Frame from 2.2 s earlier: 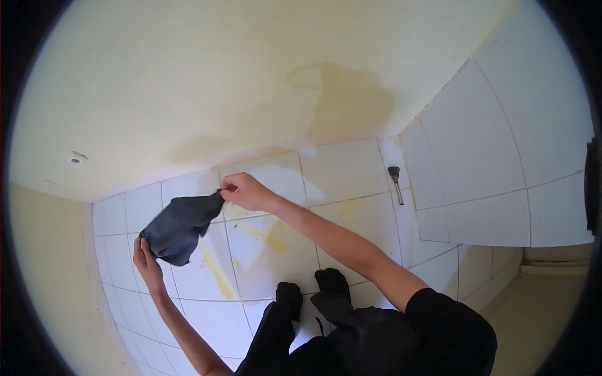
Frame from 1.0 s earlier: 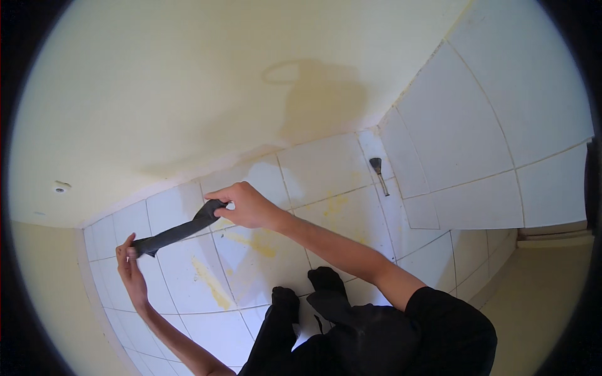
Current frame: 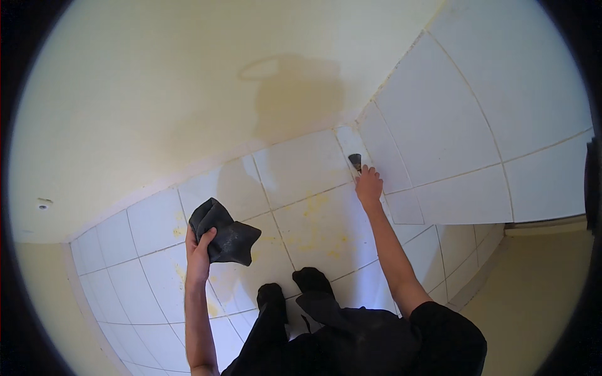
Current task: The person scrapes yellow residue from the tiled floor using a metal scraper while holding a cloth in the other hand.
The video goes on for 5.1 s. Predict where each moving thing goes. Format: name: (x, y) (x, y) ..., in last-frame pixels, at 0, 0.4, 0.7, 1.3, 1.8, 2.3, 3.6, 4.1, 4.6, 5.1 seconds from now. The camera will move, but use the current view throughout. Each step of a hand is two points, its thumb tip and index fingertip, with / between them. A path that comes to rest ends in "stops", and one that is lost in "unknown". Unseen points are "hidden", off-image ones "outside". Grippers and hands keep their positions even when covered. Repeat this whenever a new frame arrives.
dark grey cloth: (223, 234) (225, 237) (227, 236) (225, 236) (226, 234) (223, 237) (217, 242) (215, 245) (217, 242) (212, 247)
metal scraper: (358, 167) (350, 156) (340, 142) (330, 141) (326, 134) (324, 141) stops
left hand: (213, 229)/(207, 213) (215, 233)/(209, 216) (217, 232)/(211, 217) (216, 233)/(210, 217) (216, 231)/(211, 216) (213, 234)/(208, 219) (206, 238)/(200, 225) (203, 241)/(198, 229) (205, 239)/(201, 225) (199, 244)/(195, 231)
right hand: (358, 179)/(365, 171) (354, 169)/(356, 156) (345, 157)/(342, 140) (333, 149)/(331, 137) (327, 146)/(328, 141) (322, 152)/(326, 143) (310, 155)/(312, 149) stops

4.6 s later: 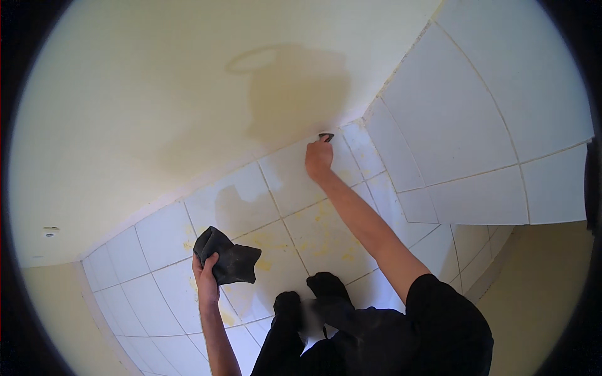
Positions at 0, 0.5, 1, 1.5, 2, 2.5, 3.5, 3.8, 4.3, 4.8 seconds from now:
metal scraper: (325, 141) (325, 139) (323, 141) (319, 143) (336, 138) (333, 137) (328, 142) (330, 139) (331, 140) (320, 145)
right hand: (315, 156)/(316, 149) (320, 156)/(320, 149) (317, 159)/(316, 154) (316, 159)/(316, 153) (328, 151)/(328, 146) (329, 153)/(330, 145) (325, 154)/(326, 148) (325, 149)/(328, 143) (329, 152)/(330, 145) (314, 156)/(317, 149)

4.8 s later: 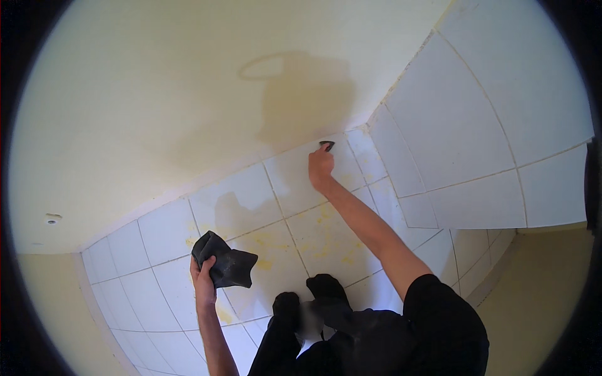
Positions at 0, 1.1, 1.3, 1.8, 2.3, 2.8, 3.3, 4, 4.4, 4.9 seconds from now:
metal scraper: (325, 149) (342, 140) (338, 141) (322, 151) (337, 149) (336, 146) (336, 146) (332, 150) (329, 151) (322, 150)
right hand: (319, 160)/(323, 152) (335, 149)/(336, 145) (334, 153)/(336, 147) (319, 165)/(320, 151) (341, 162)/(339, 146) (337, 157)/(337, 144) (338, 154)/(337, 147) (333, 157)/(332, 150) (331, 159)/(330, 147) (324, 157)/(323, 147)

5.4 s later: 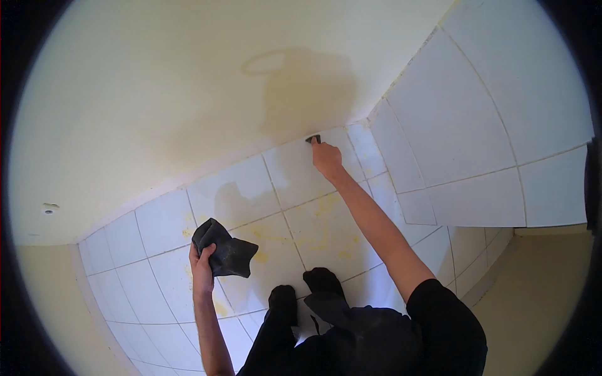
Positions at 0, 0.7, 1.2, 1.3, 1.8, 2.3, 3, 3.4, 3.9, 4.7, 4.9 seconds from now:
metal scraper: (316, 143) (317, 142) (303, 150) (301, 153) (300, 149) (301, 151) (343, 133) (343, 135) (343, 136) (351, 150) (360, 147)
right hand: (317, 152)/(317, 144) (319, 154)/(318, 142) (307, 161)/(305, 147) (302, 161)/(302, 147) (301, 157)/(302, 152) (303, 157)/(303, 151) (348, 146)/(343, 133) (345, 145)/(342, 133) (345, 147)/(343, 136) (349, 155)/(353, 148) (357, 152)/(361, 154)

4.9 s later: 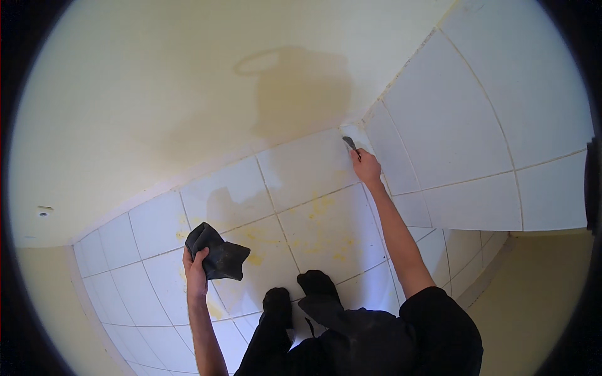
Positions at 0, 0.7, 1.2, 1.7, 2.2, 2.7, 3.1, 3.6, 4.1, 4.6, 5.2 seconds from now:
metal scraper: (355, 148) (353, 142) (355, 140) (348, 136) (351, 139) (350, 135) (354, 135) (353, 133) (345, 141) (345, 140) (351, 134)
right hand: (352, 153)/(356, 155) (351, 142)/(355, 147) (351, 140)/(356, 146) (344, 139)/(347, 146) (348, 138)/(352, 146) (344, 136)/(348, 145) (345, 135)/(348, 145) (343, 136)/(348, 145) (344, 135)/(347, 146) (345, 134)/(347, 145) (348, 129)/(350, 142)

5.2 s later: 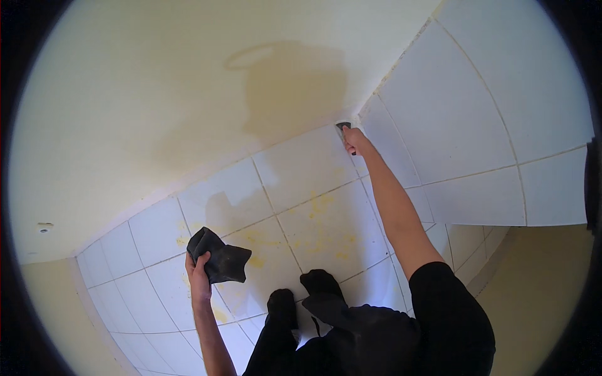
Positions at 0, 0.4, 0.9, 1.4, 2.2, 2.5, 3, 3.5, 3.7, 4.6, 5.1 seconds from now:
metal scraper: (345, 131) (352, 151) (360, 139) (356, 124) (354, 118) (353, 116) (355, 121) (359, 128) (361, 125) (385, 205) (389, 210)
right hand: (341, 125)/(344, 138) (349, 156)/(352, 159) (361, 147)/(365, 145) (361, 134)/(361, 122) (361, 124)/(360, 121) (360, 123)/(361, 124) (361, 130)/(356, 122) (370, 136)/(368, 135) (370, 132)/(368, 130) (395, 214)/(393, 215) (394, 223)/(391, 213)

